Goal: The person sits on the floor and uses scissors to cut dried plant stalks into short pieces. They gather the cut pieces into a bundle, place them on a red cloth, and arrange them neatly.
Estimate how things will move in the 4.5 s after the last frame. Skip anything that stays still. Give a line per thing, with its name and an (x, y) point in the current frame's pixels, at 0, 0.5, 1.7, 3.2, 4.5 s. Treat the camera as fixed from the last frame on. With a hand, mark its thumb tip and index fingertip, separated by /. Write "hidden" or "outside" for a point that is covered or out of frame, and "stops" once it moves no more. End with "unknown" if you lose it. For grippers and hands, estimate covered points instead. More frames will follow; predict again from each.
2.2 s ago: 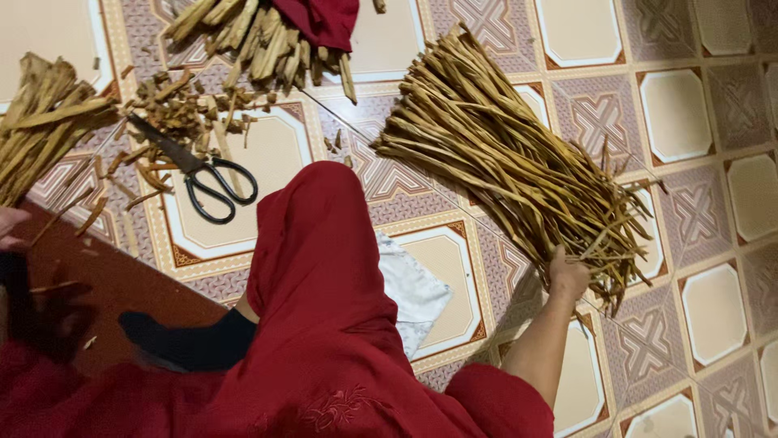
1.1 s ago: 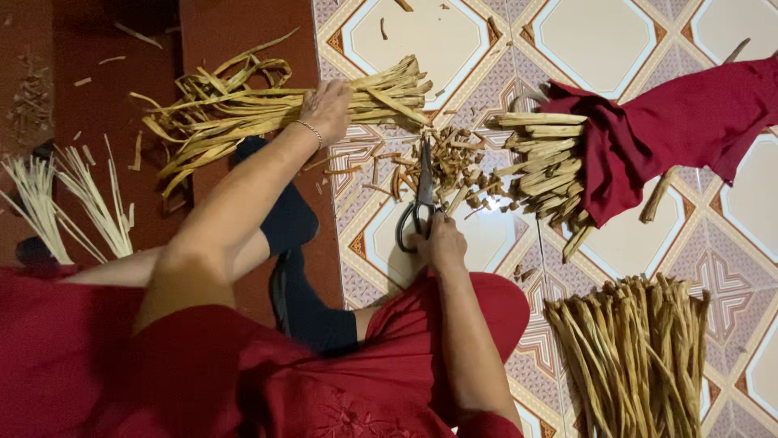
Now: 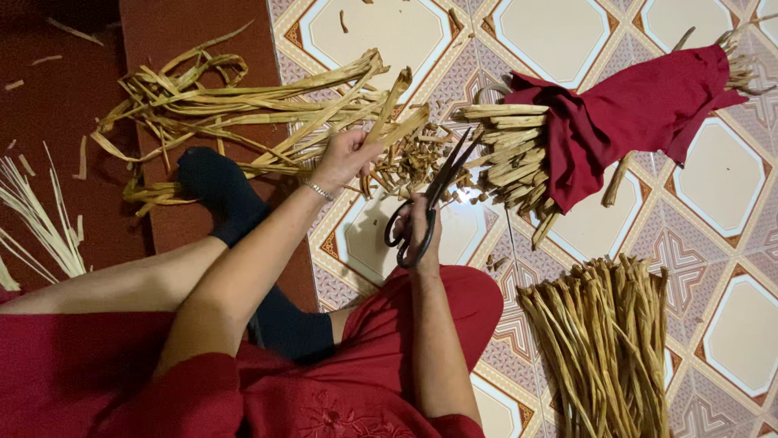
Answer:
black scissors: (432, 198) (417, 192) (428, 197) (407, 199) (429, 196)
bunch of flat dried stalks: (310, 152) (319, 169) (315, 173) (313, 175) (316, 144)
left hand: (386, 142)/(381, 149) (385, 167)/(382, 172) (369, 163)/(370, 173) (366, 177)/(368, 177) (360, 142)/(358, 136)
right hand: (423, 195)/(412, 195) (419, 193)/(405, 194) (437, 196)/(413, 199) (426, 208)/(401, 196) (447, 193)/(417, 201)

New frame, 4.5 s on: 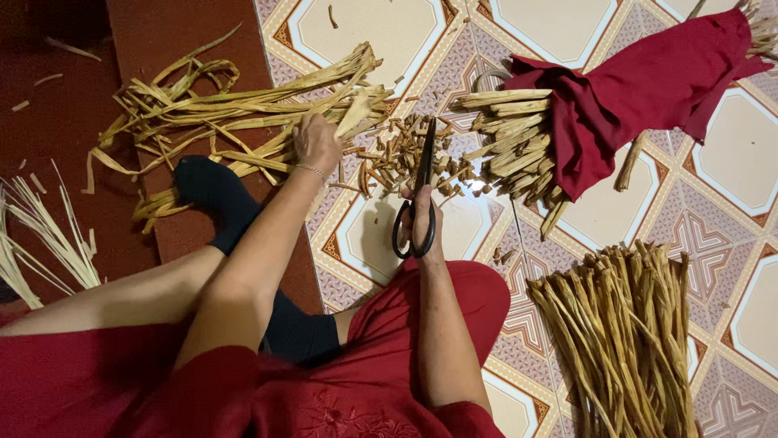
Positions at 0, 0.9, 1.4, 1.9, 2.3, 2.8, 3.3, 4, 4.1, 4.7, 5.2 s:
black scissors: (423, 189) (406, 187) (416, 192) (428, 189) (421, 180) (407, 189) (410, 188) (419, 187) (416, 185) (406, 184) (410, 187)
bunch of flat dried stalks: (292, 144) (295, 179) (297, 179) (290, 142) (298, 129) (293, 176) (296, 183) (281, 125) (282, 119) (291, 155) (297, 180)
left hand: (341, 138)/(339, 132) (358, 174)/(351, 166) (362, 165)/(352, 158) (343, 110)/(337, 103) (350, 106)/(343, 106) (354, 156)/(351, 158) (360, 167)/(357, 165) (329, 89)/(321, 85) (331, 87)/(321, 83) (351, 122)/(345, 124) (357, 158)/(353, 162)
right hand: (430, 188)/(402, 196) (407, 191)/(391, 200) (423, 192)/(400, 200) (438, 187)/(408, 191) (429, 178)/(404, 186) (413, 190)/(394, 198) (411, 192)/(394, 202) (421, 185)/(399, 196) (419, 183)/(398, 195) (410, 182)/(393, 199) (411, 192)/(398, 212)

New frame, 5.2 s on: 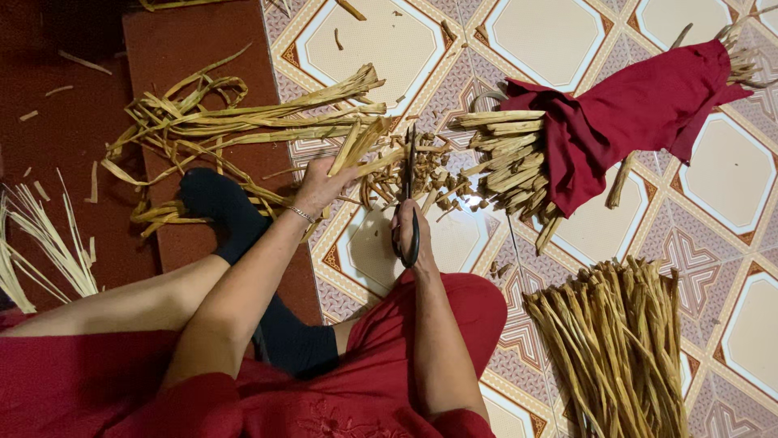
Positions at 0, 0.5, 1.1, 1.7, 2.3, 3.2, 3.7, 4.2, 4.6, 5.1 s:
black scissors: (408, 197) (407, 200) (424, 199) (421, 192) (418, 194) (423, 198) (431, 199) (416, 186) (409, 190) (417, 192)
bunch of flat dried stalks: (301, 189) (298, 192) (280, 137) (283, 140) (294, 161) (307, 185) (274, 138) (279, 116) (289, 145) (293, 172)
left hand: (358, 169)/(355, 173) (357, 171)/(355, 174) (330, 116)/(326, 114) (324, 130)/(324, 117) (352, 138)/(347, 134) (372, 172)/(368, 167) (325, 106)/(314, 102) (324, 102)/(317, 80) (350, 128)/(342, 119) (355, 161)/(351, 157)
right hand: (409, 201)/(397, 220) (408, 205)/(394, 213) (432, 195)/(406, 205) (427, 190)/(404, 200) (423, 193)/(401, 198) (421, 202)/(405, 208) (440, 195)/(411, 205) (421, 181)/(398, 194) (415, 187)/(394, 200) (419, 195)/(402, 204)

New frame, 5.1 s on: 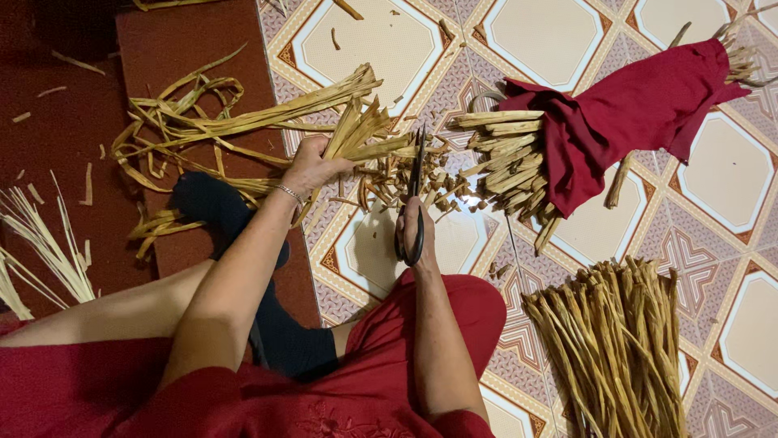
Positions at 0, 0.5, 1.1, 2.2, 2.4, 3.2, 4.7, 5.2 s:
bunch of flat dried stalks: (289, 176) (292, 181) (283, 136) (296, 184) (298, 185) (275, 135) (296, 180) (265, 130)
left hand: (352, 165)/(348, 161) (359, 174)/(354, 165) (322, 123)/(323, 111) (353, 177)/(344, 167) (358, 183)/(352, 171) (320, 117)/(315, 108) (360, 177)/(352, 165) (309, 89)/(304, 81)
right hand: (416, 199)/(399, 208) (422, 200)/(400, 210) (427, 191)/(401, 202) (416, 200)/(397, 206) (413, 206)/(397, 215) (418, 191)/(398, 206) (419, 202)/(398, 214) (433, 194)/(406, 204)

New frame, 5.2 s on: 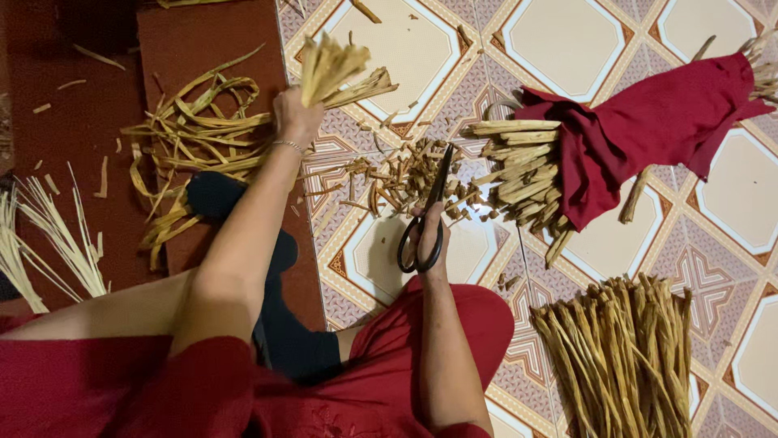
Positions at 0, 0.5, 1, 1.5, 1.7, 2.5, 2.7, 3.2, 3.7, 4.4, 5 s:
bunch of flat dried stalks: (274, 134) (284, 121) (292, 158) (299, 179) (302, 180) (308, 185) (308, 185) (294, 144) (299, 141) (297, 176) (294, 173)
left hand: (319, 93)/(315, 85) (324, 95)/(323, 72) (345, 125)/(335, 116) (360, 169)/(354, 159) (364, 173)/(358, 159) (373, 184)/(370, 172) (374, 185)/(369, 174) (348, 119)/(343, 110) (346, 120)/(342, 105) (360, 173)/(353, 164) (355, 155)/(346, 151)
right hand: (441, 205)/(413, 214) (428, 194)/(404, 205) (425, 207)/(401, 213) (432, 211)/(406, 218) (427, 212)/(409, 218) (426, 213)/(403, 221) (432, 216)/(409, 223) (440, 206)/(412, 216) (435, 202)/(408, 210) (424, 211)/(404, 218) (443, 211)/(414, 220)

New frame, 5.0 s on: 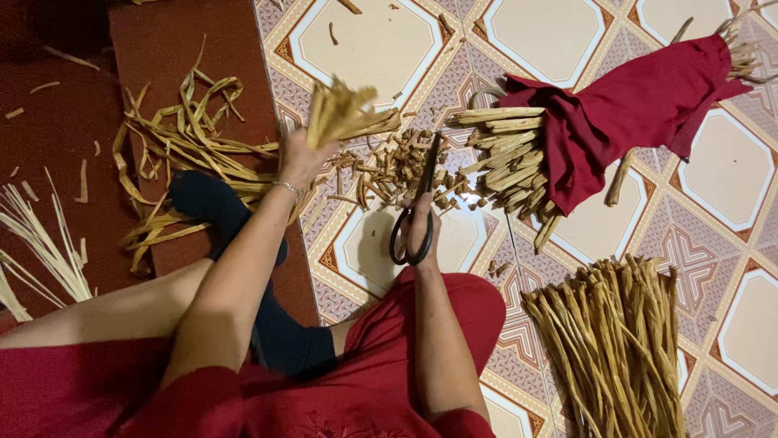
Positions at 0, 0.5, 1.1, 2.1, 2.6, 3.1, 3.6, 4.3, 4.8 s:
black scissors: (422, 198) (418, 193) (406, 193) (421, 199) (408, 198) (411, 199) (429, 201) (402, 218) (413, 239)
bunch of flat dried stalks: (280, 164) (285, 146) (274, 150) (278, 164) (282, 167) (285, 168) (270, 156) (291, 193) (326, 220)
left hand: (340, 144)/(331, 140) (328, 133)/(330, 105) (331, 132)/(318, 123) (338, 151)/(330, 134) (344, 158)/(332, 146) (341, 158)/(334, 152) (322, 130)/(312, 123) (360, 190)/(358, 175) (403, 227)/(399, 199)
right hand: (429, 196)/(401, 207) (425, 190)/(399, 203) (412, 193)/(392, 210) (423, 201)/(400, 205) (411, 199)/(391, 202) (413, 204)/(395, 211) (427, 196)/(410, 206) (389, 220)/(406, 203) (418, 214)/(410, 211)

